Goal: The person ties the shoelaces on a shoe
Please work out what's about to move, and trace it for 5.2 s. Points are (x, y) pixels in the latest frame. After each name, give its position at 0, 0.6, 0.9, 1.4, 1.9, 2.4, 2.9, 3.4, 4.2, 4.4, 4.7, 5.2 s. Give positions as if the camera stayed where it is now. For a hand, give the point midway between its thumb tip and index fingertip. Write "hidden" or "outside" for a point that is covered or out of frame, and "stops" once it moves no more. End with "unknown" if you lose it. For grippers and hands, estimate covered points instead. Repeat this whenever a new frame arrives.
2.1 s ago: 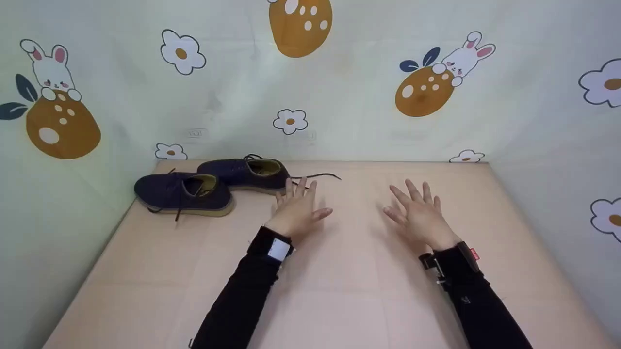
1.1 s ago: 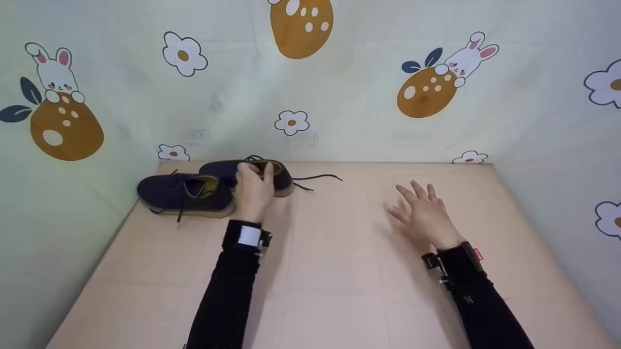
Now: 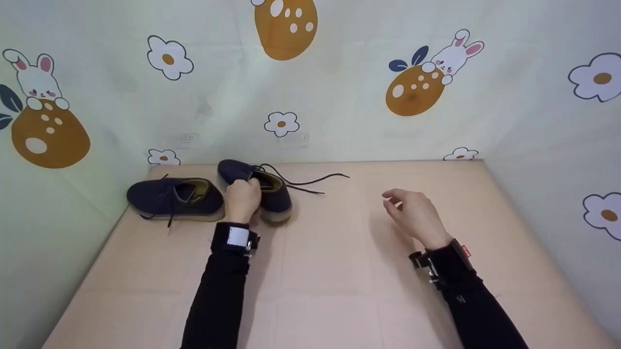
navy shoe with tan sole: (258, 190) (340, 198) (353, 212) (353, 226) stops
dark shoelace: (285, 182) (357, 190) (368, 200) (367, 206) (361, 208) (353, 207) (351, 206) (360, 204) (372, 211) (367, 209) (351, 208) (356, 209)
left hand: (249, 190) (324, 206) (337, 221) (339, 221) (344, 211) (317, 181) (301, 164) (370, 159) (327, 187) (324, 186) (332, 188) (344, 208)
right hand: (380, 202) (364, 208) (369, 214) (369, 214) (369, 216) (392, 202) (403, 201) (406, 199) (386, 189) (350, 173) (350, 180) (372, 219)

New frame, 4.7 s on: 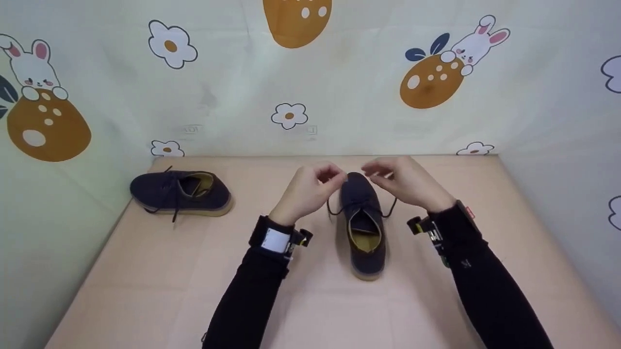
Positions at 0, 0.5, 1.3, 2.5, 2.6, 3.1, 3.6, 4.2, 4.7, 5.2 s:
left hand: (343, 185) (354, 205) (332, 213) (352, 196) (351, 197) (349, 197) (349, 199) (342, 196) (340, 203) (322, 194)
right hand: (362, 177) (383, 217) (456, 192) (377, 197) (372, 201) (378, 207) (373, 209) (442, 196) (378, 215) (392, 206)

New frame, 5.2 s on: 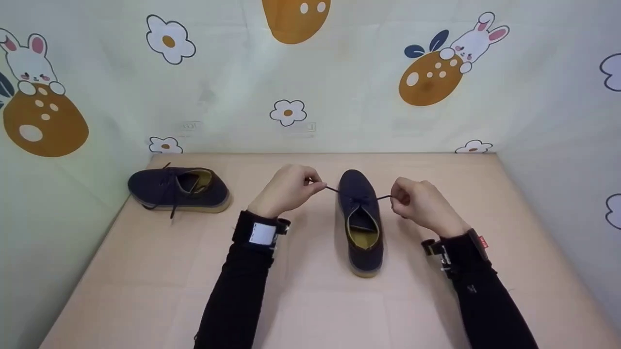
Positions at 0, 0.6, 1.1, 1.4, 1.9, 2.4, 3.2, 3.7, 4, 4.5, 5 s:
left hand: (321, 191) (297, 191) (291, 205) (293, 200) (309, 189) (326, 211) (333, 184) (345, 150) (344, 169) (348, 202) (348, 191)
right hand: (391, 203) (402, 211) (407, 214) (411, 210) (406, 210) (405, 211) (404, 212) (404, 214) (405, 213) (410, 213) (410, 199)

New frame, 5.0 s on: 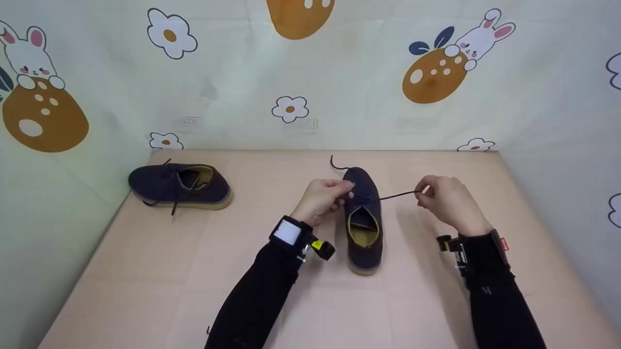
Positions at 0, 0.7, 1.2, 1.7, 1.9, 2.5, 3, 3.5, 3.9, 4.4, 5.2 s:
dark shoelace: (362, 198) (353, 189) (348, 192) (352, 193) (351, 195) (354, 199) (355, 195) (359, 197) (362, 198) (363, 199) (368, 204)
left hand: (350, 189) (347, 195) (343, 188) (340, 196) (338, 204) (337, 216) (342, 184) (345, 198) (348, 201) (349, 194) (356, 212)
right hand: (413, 198) (346, 168) (349, 205) (356, 200) (358, 199) (361, 193) (360, 193) (362, 193) (362, 194) (361, 194) (362, 188)

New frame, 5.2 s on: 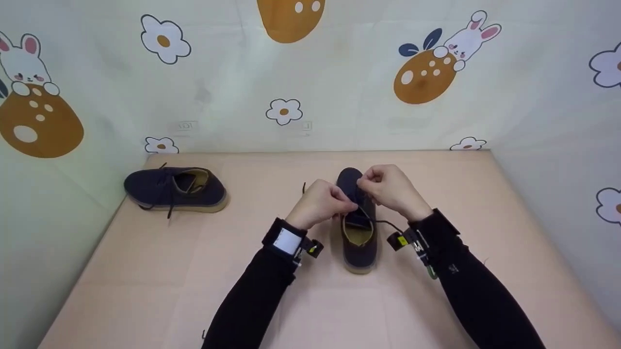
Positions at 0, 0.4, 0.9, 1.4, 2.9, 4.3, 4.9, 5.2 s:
left hand: (351, 212) (351, 210) (351, 192) (344, 199) (347, 194) (351, 199) (348, 202) (343, 201)
right hand: (356, 188) (355, 185) (349, 197) (353, 214) (355, 205) (358, 199) (358, 203) (358, 197)

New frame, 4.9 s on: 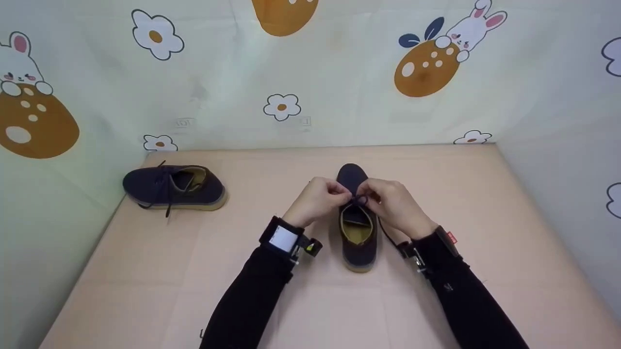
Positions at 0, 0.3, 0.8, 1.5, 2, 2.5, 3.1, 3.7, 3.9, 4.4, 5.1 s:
left hand: (347, 200) (342, 199) (339, 196) (329, 201) (328, 193) (322, 201) (330, 199) (316, 195) (310, 197) (311, 197) (314, 203)
right hand: (357, 200) (357, 194) (367, 192) (375, 205) (377, 201) (389, 206) (379, 194) (386, 198) (387, 204) (380, 203) (388, 202)

